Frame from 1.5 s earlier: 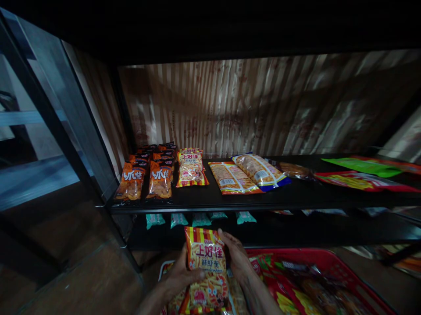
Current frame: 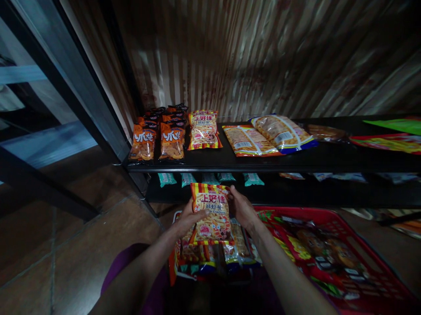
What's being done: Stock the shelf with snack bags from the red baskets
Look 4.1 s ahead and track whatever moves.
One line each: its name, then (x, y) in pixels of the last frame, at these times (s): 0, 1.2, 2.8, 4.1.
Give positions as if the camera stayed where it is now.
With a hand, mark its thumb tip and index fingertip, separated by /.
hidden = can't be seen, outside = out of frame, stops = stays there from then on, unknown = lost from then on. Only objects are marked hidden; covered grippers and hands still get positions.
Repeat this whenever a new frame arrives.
yellow and red striped shrimp cracker bag: (212, 214) (202, 204) (212, 199) (220, 202)
left hand: (208, 212)/(202, 196) (200, 202)/(196, 195) (207, 209)/(204, 196) (209, 221)/(208, 209)

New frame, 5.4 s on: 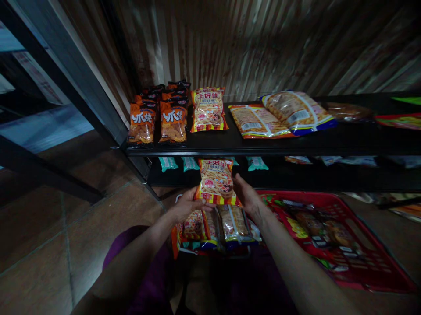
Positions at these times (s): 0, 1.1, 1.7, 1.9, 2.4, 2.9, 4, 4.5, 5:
yellow and red striped shrimp cracker bag: (216, 181) (208, 178) (203, 181) (203, 182) (204, 183) (200, 180) (201, 188) (202, 195) (203, 195)
left hand: (209, 201)/(209, 190) (207, 197)/(204, 186) (196, 182)/(199, 181) (197, 183)/(200, 184) (198, 184)/(199, 182) (196, 185)/(195, 179) (179, 173)/(179, 170) (188, 174)/(189, 173) (184, 172)/(183, 175)
right hand: (233, 175)/(225, 177) (212, 194)/(214, 196) (210, 197)/(211, 200) (209, 197)/(211, 199) (211, 198)/(212, 200) (221, 187)/(221, 192) (225, 190)/(222, 192) (223, 194)/(219, 197) (227, 192)/(227, 199)

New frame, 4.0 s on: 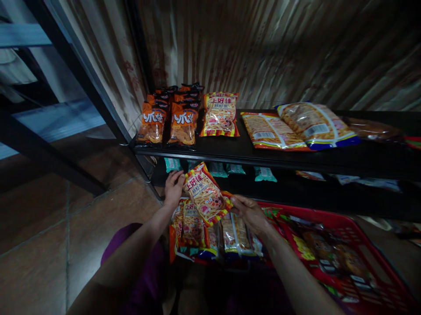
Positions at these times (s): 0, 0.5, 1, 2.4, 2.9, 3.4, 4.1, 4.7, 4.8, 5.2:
yellow and red striped shrimp cracker bag: (205, 194) (205, 201) (206, 201) (216, 193) (215, 193) (205, 191) (202, 194) (213, 205) stops
left hand: (183, 176)/(183, 173) (193, 178)/(193, 177) (188, 175)/(187, 178) (196, 185)/(194, 186) (200, 185)/(197, 187) (205, 186)/(205, 185) (200, 189)/(199, 186) (208, 199)/(210, 195) (210, 199)/(211, 196) (207, 186)/(209, 185)
right hand: (230, 200)/(226, 200) (228, 203)/(223, 206) (232, 202)/(231, 209) (239, 195)/(234, 194) (234, 197)/(229, 195) (206, 217)/(198, 213) (204, 211)/(200, 214) (232, 184)/(231, 186) (233, 184)/(232, 187) (233, 183)/(235, 187)

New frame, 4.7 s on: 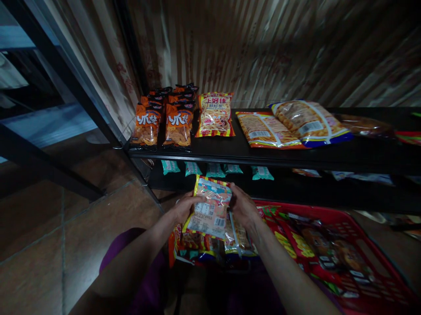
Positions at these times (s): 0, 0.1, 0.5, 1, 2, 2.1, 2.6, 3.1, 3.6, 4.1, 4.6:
yellow and red striped shrimp cracker bag: (210, 207) (211, 207) (212, 207) (216, 208) (212, 206) (212, 203) (207, 198) (206, 198) (213, 191) stops
left hand: (206, 200)/(208, 196) (208, 201)/(209, 197) (204, 188)/(206, 186) (208, 186)/(207, 185) (198, 182)/(199, 180) (196, 180)/(197, 178) (190, 176)/(191, 177) (191, 177)/(197, 179) (206, 198)/(208, 189) (206, 200)/(206, 188) (205, 200)/(207, 192)
right hand: (230, 184)/(229, 187) (230, 184)/(230, 187) (230, 184)/(232, 188) (232, 182)/(234, 186) (232, 183)/(229, 186) (227, 187)/(224, 188) (219, 197)/(214, 186) (215, 198)/(212, 189) (222, 191)/(221, 189) stops

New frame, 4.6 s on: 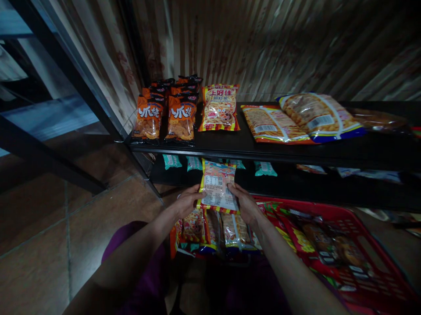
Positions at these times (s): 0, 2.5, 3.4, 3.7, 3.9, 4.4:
yellow and red striped shrimp cracker bag: (218, 186) (215, 182) (221, 190) (217, 195) (214, 196) (212, 198)

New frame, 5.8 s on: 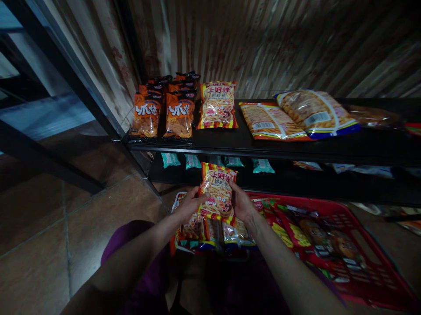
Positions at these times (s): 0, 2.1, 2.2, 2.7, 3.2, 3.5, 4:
left hand: (211, 195)/(209, 191) (197, 189)/(201, 193) (197, 188)/(200, 191) (196, 187)/(198, 192) (207, 193)/(208, 196) (209, 196)/(209, 197) (204, 191)/(202, 192)

